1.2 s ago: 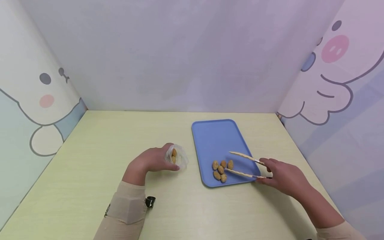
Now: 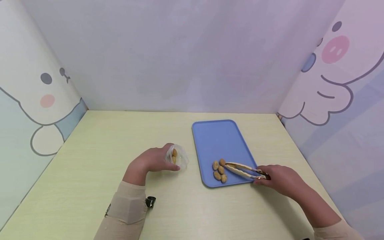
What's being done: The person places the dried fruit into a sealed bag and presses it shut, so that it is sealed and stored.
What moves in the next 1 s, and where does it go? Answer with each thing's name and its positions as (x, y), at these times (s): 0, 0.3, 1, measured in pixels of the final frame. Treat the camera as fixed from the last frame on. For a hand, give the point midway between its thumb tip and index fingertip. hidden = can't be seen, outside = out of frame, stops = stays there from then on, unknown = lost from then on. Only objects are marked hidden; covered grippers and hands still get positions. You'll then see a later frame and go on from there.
cream kitchen tongs: (252, 173) (252, 172) (251, 164)
brown almond: (232, 166) (232, 166) (229, 158)
right hand: (259, 183) (259, 181) (257, 170)

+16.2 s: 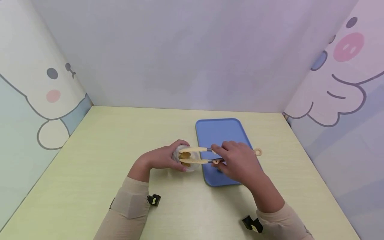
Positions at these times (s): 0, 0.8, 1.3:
cream kitchen tongs: (209, 155) (241, 146) (247, 158)
right hand: (214, 158) (246, 150) (252, 163)

